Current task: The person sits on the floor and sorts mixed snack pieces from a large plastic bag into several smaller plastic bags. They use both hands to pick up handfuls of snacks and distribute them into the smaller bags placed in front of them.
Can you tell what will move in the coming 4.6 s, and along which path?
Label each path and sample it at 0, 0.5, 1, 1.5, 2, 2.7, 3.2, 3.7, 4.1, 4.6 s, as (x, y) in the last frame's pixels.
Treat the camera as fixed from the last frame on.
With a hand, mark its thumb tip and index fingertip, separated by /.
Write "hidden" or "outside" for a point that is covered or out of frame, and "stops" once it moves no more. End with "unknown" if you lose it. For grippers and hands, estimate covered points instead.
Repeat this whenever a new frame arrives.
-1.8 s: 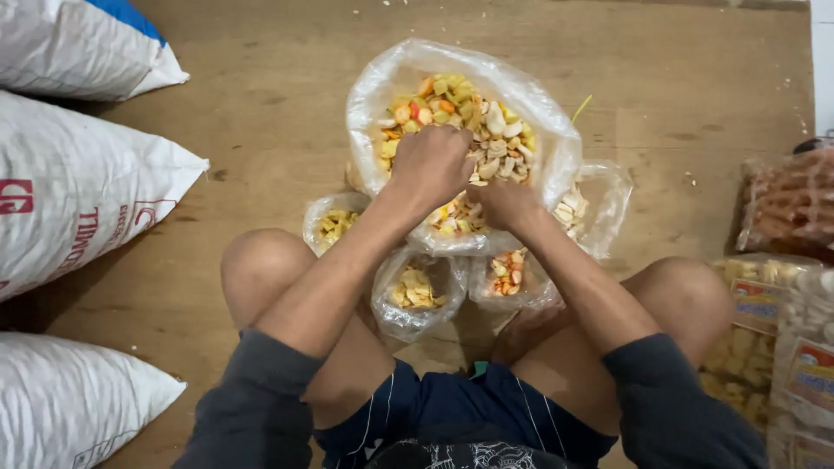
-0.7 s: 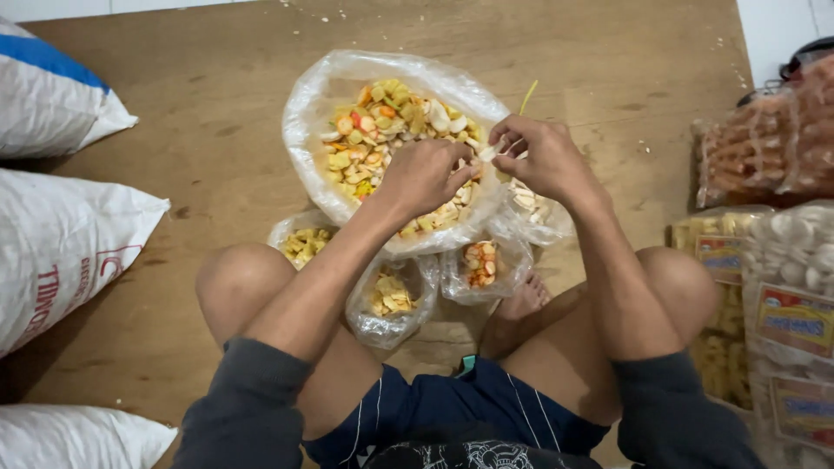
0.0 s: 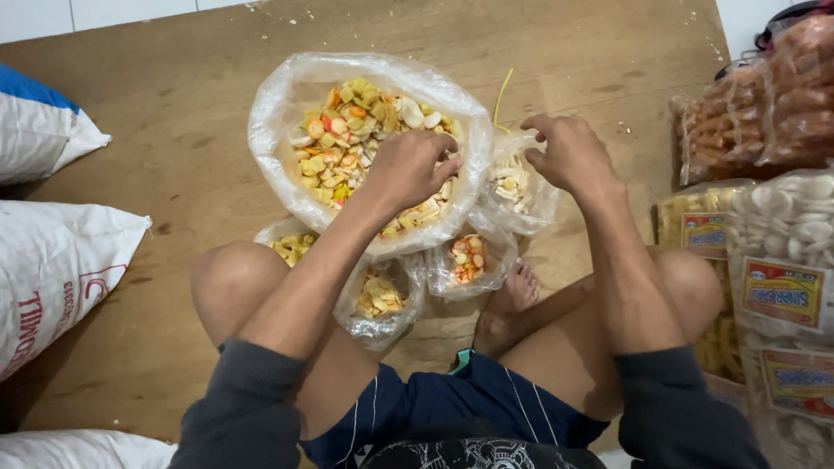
small white cracker piece: hidden hidden hidden (397, 170) (501, 161) hidden hidden hidden hidden hidden
left hand: (457, 164)/(452, 155) (407, 177)/(403, 166) (370, 191)/(369, 181) (392, 206)/(390, 184) (474, 209)/(494, 165) (424, 170)/(431, 136) (371, 184)/(371, 162) (356, 188)/(356, 168) (363, 190)/(361, 175) (398, 185)/(394, 175)
right hand: (532, 155)/(525, 127) (430, 182)/(423, 169) (427, 189)/(430, 185) (410, 179)/(400, 166) (508, 173)/(498, 153) (474, 154)/(470, 143) (398, 209)/(393, 191) (404, 192)/(404, 181) (410, 199)/(410, 187) (424, 160)/(419, 155)

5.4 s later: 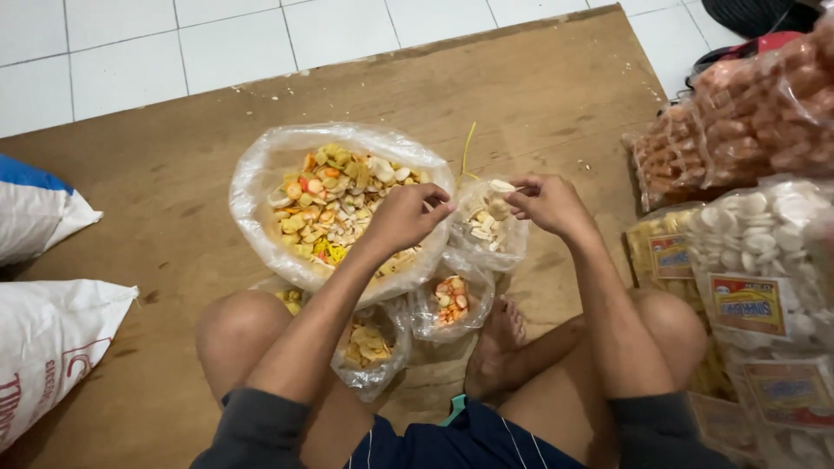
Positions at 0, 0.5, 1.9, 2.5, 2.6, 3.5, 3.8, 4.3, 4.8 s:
small white cracker piece: hidden hidden hidden hidden (365, 221) (476, 195) hidden hidden hidden
left hand: (453, 210)/(451, 202) (381, 203)/(377, 196) (347, 237)/(341, 226) (349, 238)/(346, 223) (353, 238)/(349, 221) (422, 222)/(421, 200) (431, 223)/(433, 204) (384, 234)/(383, 215) (360, 245)/(355, 228)
right hand: (507, 199)/(511, 187) (424, 204)/(418, 188) (393, 240)/(391, 235) (385, 236)/(384, 229) (372, 233)/(371, 223) (485, 205)/(484, 186) (501, 203)/(506, 180) (408, 219)/(400, 200) (408, 237)/(406, 236)

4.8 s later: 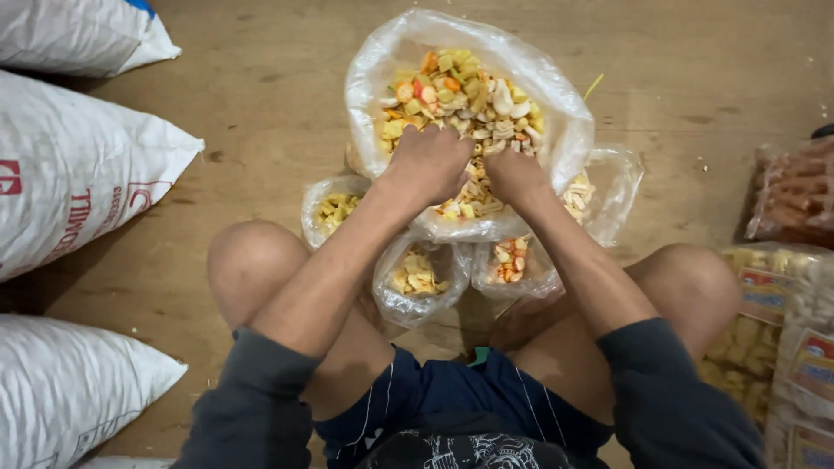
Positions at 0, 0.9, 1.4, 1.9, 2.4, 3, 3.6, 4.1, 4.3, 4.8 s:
flat pale round cracker: hidden hidden (527, 146) (634, 172) hidden hidden hidden hidden hidden hidden
curved white round cracker: hidden hidden hidden hidden hidden hidden (487, 158) (540, 147) (574, 159) (592, 175)
left hand: (464, 177)/(462, 156) (459, 179)/(456, 159) (525, 171)/(508, 158) (588, 190)/(582, 162) (521, 151)/(514, 130) (460, 152)/(456, 136) (466, 163)/(464, 136) (542, 158)/(540, 136) (577, 172)/(575, 147) (575, 160)/(575, 131)
right hand: (497, 181)/(494, 179) (491, 188)/(498, 186) (554, 152)/(547, 149) (653, 174)/(660, 156) (585, 134)/(585, 120) (490, 163)/(494, 153) (506, 179)/(496, 161) (566, 182)/(556, 128) (598, 195)/(592, 147) (652, 183)/(673, 142)

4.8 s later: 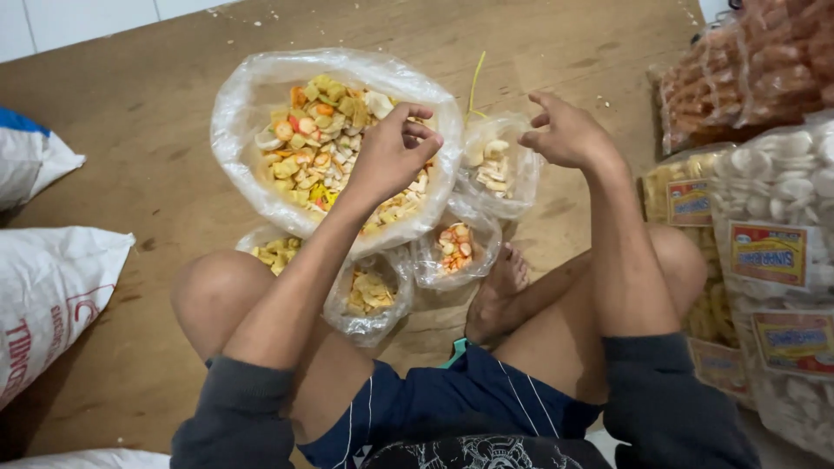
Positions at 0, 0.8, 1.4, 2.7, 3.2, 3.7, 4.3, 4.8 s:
left hand: (437, 144)/(431, 118) (366, 155)/(358, 132) (342, 172)/(337, 150) (283, 270)/(272, 257) (291, 261)/(280, 246) (316, 213)/(313, 197) (375, 205)/(376, 189) (377, 197)/(372, 165)
right hand: (527, 140)/(535, 96) (409, 178)/(399, 169) (384, 173)/(388, 164) (382, 172)/(371, 165) (385, 173)/(381, 165) (358, 191)/(351, 184) (429, 237)/(418, 238) (380, 190)/(379, 172)

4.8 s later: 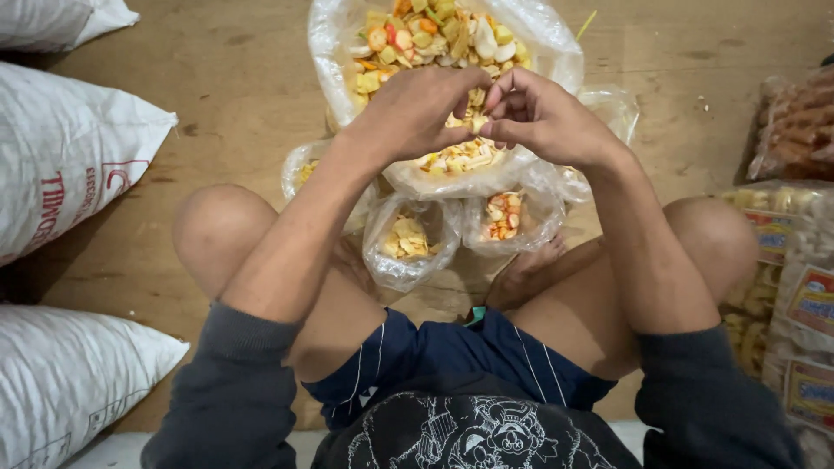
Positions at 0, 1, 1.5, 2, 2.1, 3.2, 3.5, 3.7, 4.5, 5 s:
thin yellowish chip: (477, 124) (420, 182) hidden hidden hidden hidden hidden hidden hidden hidden
left hand: (471, 136)/(480, 98) (417, 207)/(429, 193) (404, 147)/(418, 131) (402, 121)/(412, 116) (399, 120)/(408, 116) (389, 108)/(399, 111) (395, 119)/(399, 116) (398, 122)/(402, 115) (402, 124)/(401, 116) (442, 116)/(437, 109)
right hand: (482, 128)/(488, 109) (431, 197)/(420, 171) (448, 125)/(446, 116) (460, 137)/(428, 108) (458, 133)/(431, 107) (452, 130)/(453, 141) (449, 139)/(443, 118) (435, 135)/(423, 117) (437, 133)/(435, 120) (474, 105)/(459, 77)

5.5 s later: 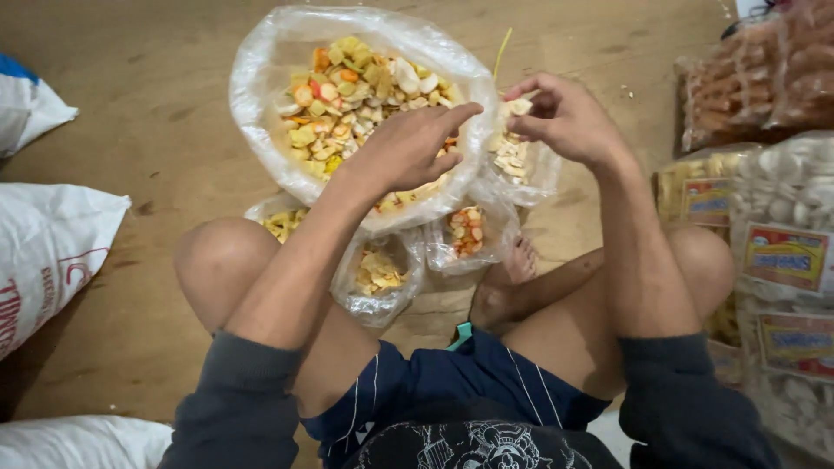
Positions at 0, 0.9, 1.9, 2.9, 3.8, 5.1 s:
flat yellow chip: hidden hidden (402, 149) (503, 148) hidden hidden
left hand: (457, 158)/(479, 110) (375, 160)/(381, 122) (365, 172)/(365, 147) (470, 160)/(467, 153) (359, 167)/(348, 155) (327, 172)/(323, 152)
right hand: (507, 124)/(506, 103) (413, 169)/(401, 147) (418, 163)/(409, 138) (518, 162)/(513, 146) (399, 193)/(387, 186) (415, 195)/(388, 179)

